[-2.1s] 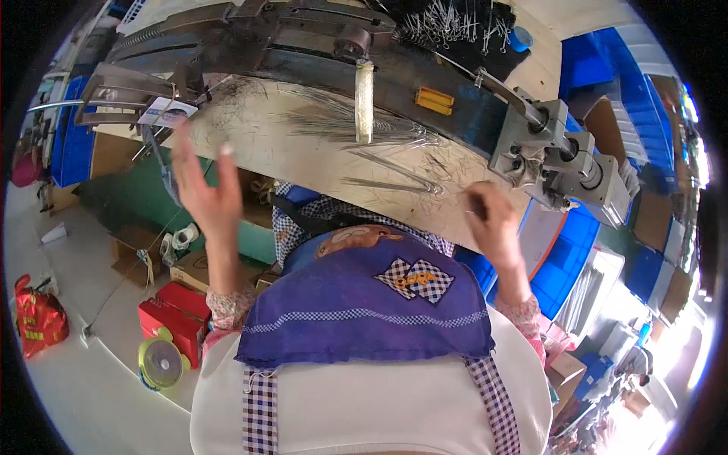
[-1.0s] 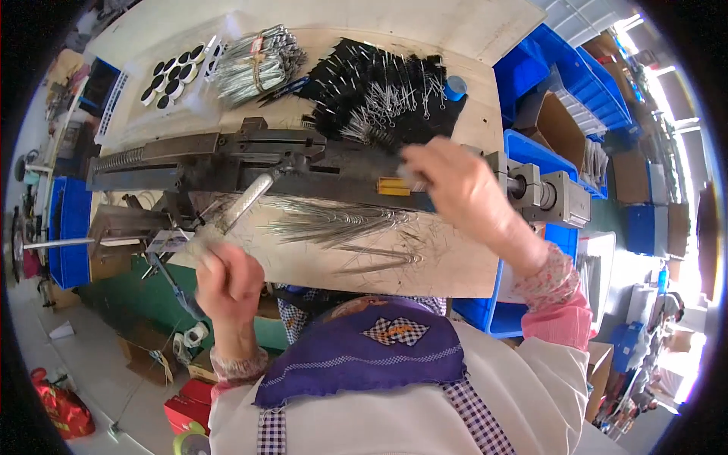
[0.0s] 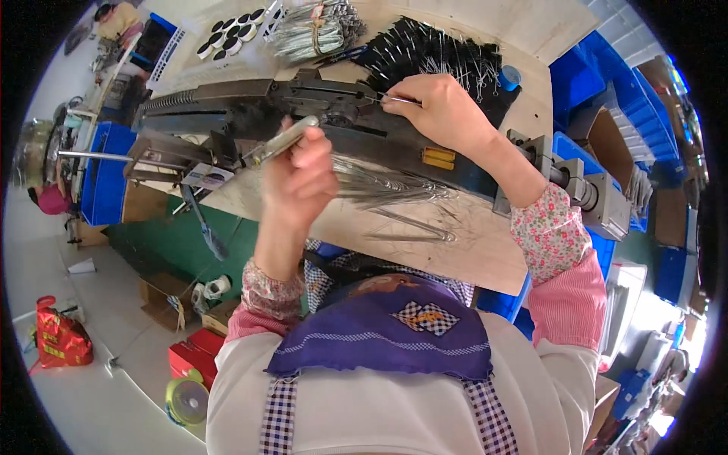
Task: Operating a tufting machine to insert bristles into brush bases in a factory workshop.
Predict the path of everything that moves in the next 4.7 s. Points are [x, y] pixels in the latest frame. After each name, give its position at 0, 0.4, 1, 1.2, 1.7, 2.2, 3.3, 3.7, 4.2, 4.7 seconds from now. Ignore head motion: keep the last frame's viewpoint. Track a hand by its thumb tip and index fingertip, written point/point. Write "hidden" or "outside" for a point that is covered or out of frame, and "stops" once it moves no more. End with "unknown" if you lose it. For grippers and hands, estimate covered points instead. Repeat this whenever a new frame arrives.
yellow bristle holder: [438, 158] [438, 158] [443, 171] [478, 196] [430, 99] [426, 116] [401, 110] [392, 103] [414, 122] [426, 144]
flat metal strip: [402, 101] [399, 103] [479, 162] [504, 185] [472, 131] [437, 85] [402, 104] [404, 100] [427, 180] [430, 204]
pale wrapped clamp lever: [284, 140] [359, 154] [367, 161] stops
wire brush stem: [375, 100] [367, 97] [401, 113] stops
left hand: [287, 122]/[312, 126] [388, 167]/[379, 157] [255, 160]/[269, 165] [377, 145]/[387, 169] [410, 114]/[422, 129] [408, 103]/[447, 126] [352, 96]/[418, 106] [340, 96]/[400, 103] [390, 115]/[405, 116] [278, 208]/[237, 182]
right hand: [389, 105]/[393, 95] [390, 107]/[396, 100] [449, 160]/[459, 156] [482, 185]/[494, 184] [447, 98]/[431, 87] [428, 103]/[417, 102] [430, 108]/[416, 95] [427, 120]/[427, 103] [446, 195]/[438, 171] [446, 212]/[438, 200]

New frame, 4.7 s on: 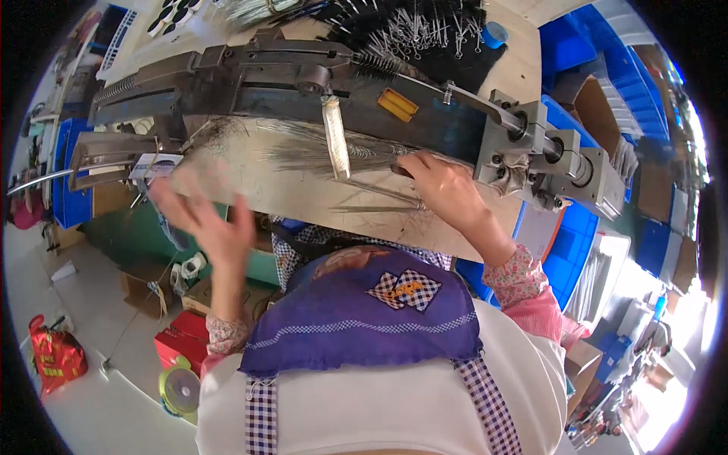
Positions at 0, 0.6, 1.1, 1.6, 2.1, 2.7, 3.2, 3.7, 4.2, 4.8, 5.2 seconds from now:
yellow bristle holder: [398, 105] [398, 105] [398, 105] [398, 105] [398, 105] [398, 105] [398, 105] [398, 105] [405, 106] [406, 110] [396, 89]
flat metal strip: [402, 169] [532, 198] [422, 77] [414, 114] [432, 99] [361, 55] [365, 51] [349, 51] hidden hidden hidden
pale wrapped clamp lever: [336, 138] [336, 138] [336, 138] [336, 138] [336, 138] [221, 114] [198, 105] [307, 120] [302, 127] stops
wire brush stem: hidden [468, 189] [297, 141] [137, 150] [217, 93] [327, 50] [327, 46] [308, 52] [350, 66] stops
left hand: [232, 190]/[180, 171] [213, 199]/[171, 168] [316, 148]/[331, 158] [177, 160]/[187, 169] [415, 103]/[413, 111] [221, 78]/[252, 87] [204, 78]/[244, 73] [328, 144]/[316, 123] [197, 208]/[173, 202] [204, 136]/[220, 140] [412, 85]/[417, 109]
right hand: [420, 177]/[411, 164] [514, 188]/[516, 175] [466, 88]/[452, 68] [437, 98]/[427, 78] [440, 95]/[442, 85] [349, 61]/[352, 52] [351, 62]/[348, 54] [363, 64]/[356, 52] [413, 103]/[419, 91] [417, 109]/[422, 97] [412, 138]/[419, 132]

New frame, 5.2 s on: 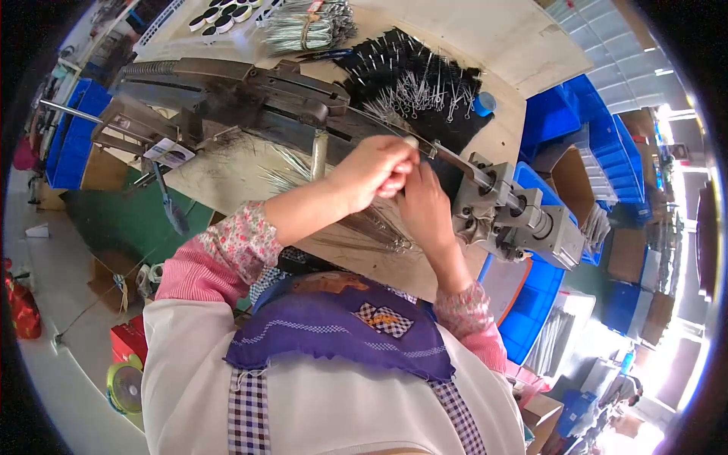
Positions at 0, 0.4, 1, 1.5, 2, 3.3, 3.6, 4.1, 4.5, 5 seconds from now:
yellow bristle holder: [397, 144] [390, 116] [396, 123] [374, 117] [382, 121] [377, 117] stops
flat metal strip: hidden hidden [414, 89] [361, 133] hidden [394, 117] [386, 113] [415, 135] [431, 119] [408, 187]
left hand: [411, 143]/[411, 163] [386, 123]/[393, 142] [370, 113]/[396, 136] [329, 101]/[393, 117] [343, 107]/[387, 111] [327, 104]/[381, 112] [325, 105]/[381, 115] [326, 96]/[373, 110] [327, 103]/[380, 113] [333, 95]/[376, 110]
right hand: [401, 188]/[408, 184] [406, 118]/[401, 116] [401, 110]/[389, 104] [403, 149]/[385, 115] [411, 116]/[403, 107] [416, 122]/[411, 114] [416, 119]/[410, 108] [457, 160]/[446, 148] [447, 138]/[444, 127] [407, 138]/[398, 109]

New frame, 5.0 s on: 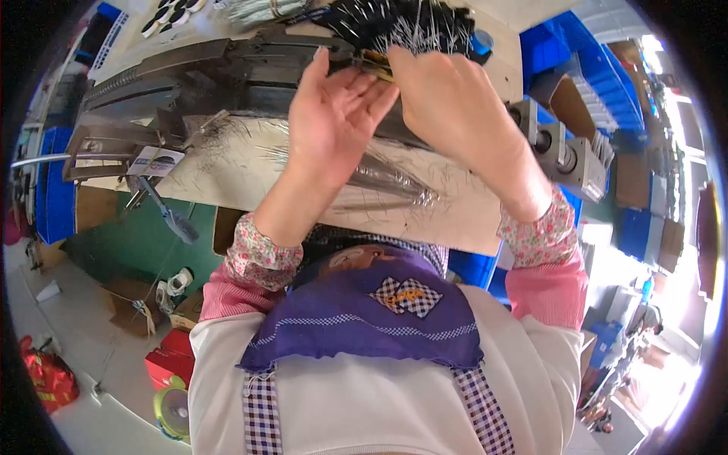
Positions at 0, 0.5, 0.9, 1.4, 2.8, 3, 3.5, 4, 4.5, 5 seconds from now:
yellow bristle holder: [378, 66] [417, 109] [422, 108] [422, 108] [422, 108] [422, 108] [422, 108] [420, 101] [484, 172] [396, 72]
flat metal strip: [424, 136] [412, 180] [497, 190] hidden [413, 87] [411, 55] [369, 64] [444, 107] [511, 162] [405, 60]
pale wrapped clamp lever: hidden [348, 130] [348, 130] [348, 130] [348, 130] [345, 127] [336, 119] stops
blue-handled lever: [180, 225] [180, 225] [144, 240] [174, 236] stops
wire brush stem: hidden hidden hidden [475, 181] hidden [395, 53] [355, 51] [395, 65] stops
left hand: [325, 52]/[375, 60] [391, 121]/[402, 116] [153, 236]/[116, 237] [343, 203]/[317, 156] [383, 88]/[383, 82] [332, 74]/[348, 59] [367, 115]/[360, 122] [196, 134]/[220, 136] [434, 100]/[435, 125] [388, 76]/[401, 94]
right hand: [417, 84]/[400, 55] [411, 185]/[416, 176] [478, 177]/[483, 169] [479, 160]/[481, 148] [425, 83]/[418, 73] [386, 66]/[384, 53] [363, 69]/[365, 61] [425, 102]/[433, 90] [481, 159]/[495, 162] [399, 69]/[388, 63]

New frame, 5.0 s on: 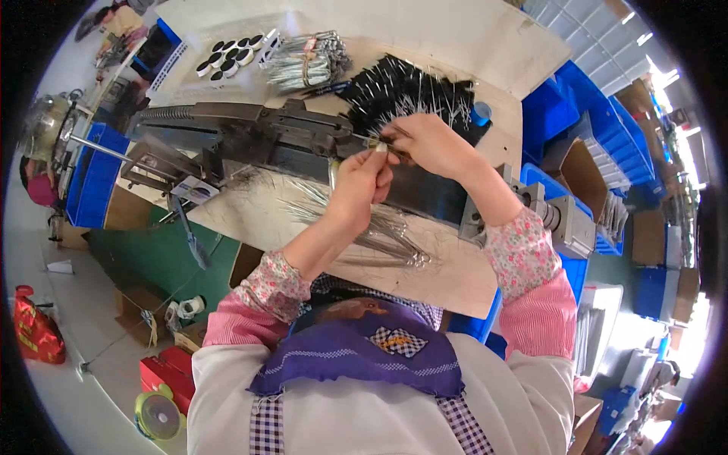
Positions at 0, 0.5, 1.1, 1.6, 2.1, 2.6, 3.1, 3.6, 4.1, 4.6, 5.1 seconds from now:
yellow bristle holder: [389, 142] [398, 145] [377, 139] [376, 138] [373, 136] [377, 139] [369, 133] [401, 165] [405, 176] stops
flat metal strip: [400, 132] [406, 118] [388, 135] [380, 132] [386, 126] [383, 135] [399, 190] [411, 234] [437, 233] [486, 229] [443, 197]
blue-handled lever: [198, 251] [198, 251] [198, 251] [198, 251] [198, 251] [198, 251] [198, 251] [198, 251] [163, 231] [193, 250] [193, 250]
wire brush stem: [363, 138] [363, 138] [363, 138] [363, 138] [363, 138] [363, 138] [363, 138] [363, 138] [363, 138] [363, 138] [381, 143]
wire brush stem: hidden hidden hidden hidden hidden hidden hidden hidden hidden [393, 227] [328, 179]
left hand: [384, 146]/[393, 161] [379, 137]/[416, 155] [329, 133]/[388, 137] [334, 120]/[381, 129] [324, 127]/[380, 131] [330, 127]/[386, 132] [337, 117]/[345, 156] [388, 162]/[400, 163] [177, 238]/[147, 221] [389, 269]/[370, 212] [387, 190]/[395, 217]
right hand: [395, 139]/[388, 134] [402, 133]/[395, 129] [408, 141]/[401, 132] [408, 140]/[397, 130] [406, 131]/[399, 121] [405, 140]/[398, 131] [395, 156]/[399, 147] [417, 238]/[418, 227] [406, 227]/[404, 218] [455, 217]/[455, 208] [437, 160]/[426, 144]

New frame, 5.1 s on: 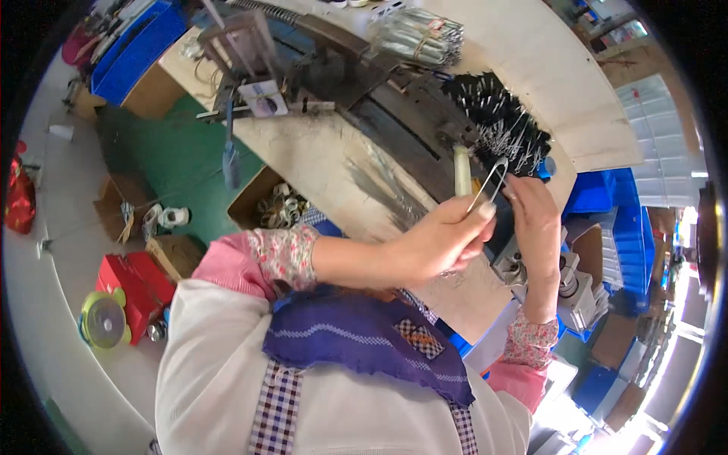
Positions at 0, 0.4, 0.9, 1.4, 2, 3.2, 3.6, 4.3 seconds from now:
yellow bristle holder: [474, 187] [474, 187] [474, 187] [474, 187] hidden [480, 156] [488, 163] [475, 148]
flat metal strip: [514, 233] [492, 203] [492, 188] [476, 137] [459, 199] [498, 152] [510, 141] [479, 147]
pale wrapped clamp lever: [462, 171] [462, 171] [462, 171] [383, 120] [424, 166] [424, 166] [424, 166] hidden
wire brush stem: [490, 184] [363, 88] [440, 113] [486, 135] [494, 149] [494, 149] [494, 149] hidden
left hand: [483, 206]/[475, 232] [332, 118]/[359, 141] [478, 182]/[477, 181] [388, 128]/[412, 153] [371, 157]/[361, 169] [477, 158]/[478, 178] [484, 145]/[496, 176] [440, 124]/[479, 146]
right hand: [516, 196]/[514, 179] [510, 202]/[510, 194] [503, 192]/[506, 185] [464, 137]/[469, 128] [465, 191]/[467, 179] [488, 161]/[481, 148] [494, 151]/[483, 144] [497, 163]/[494, 153]

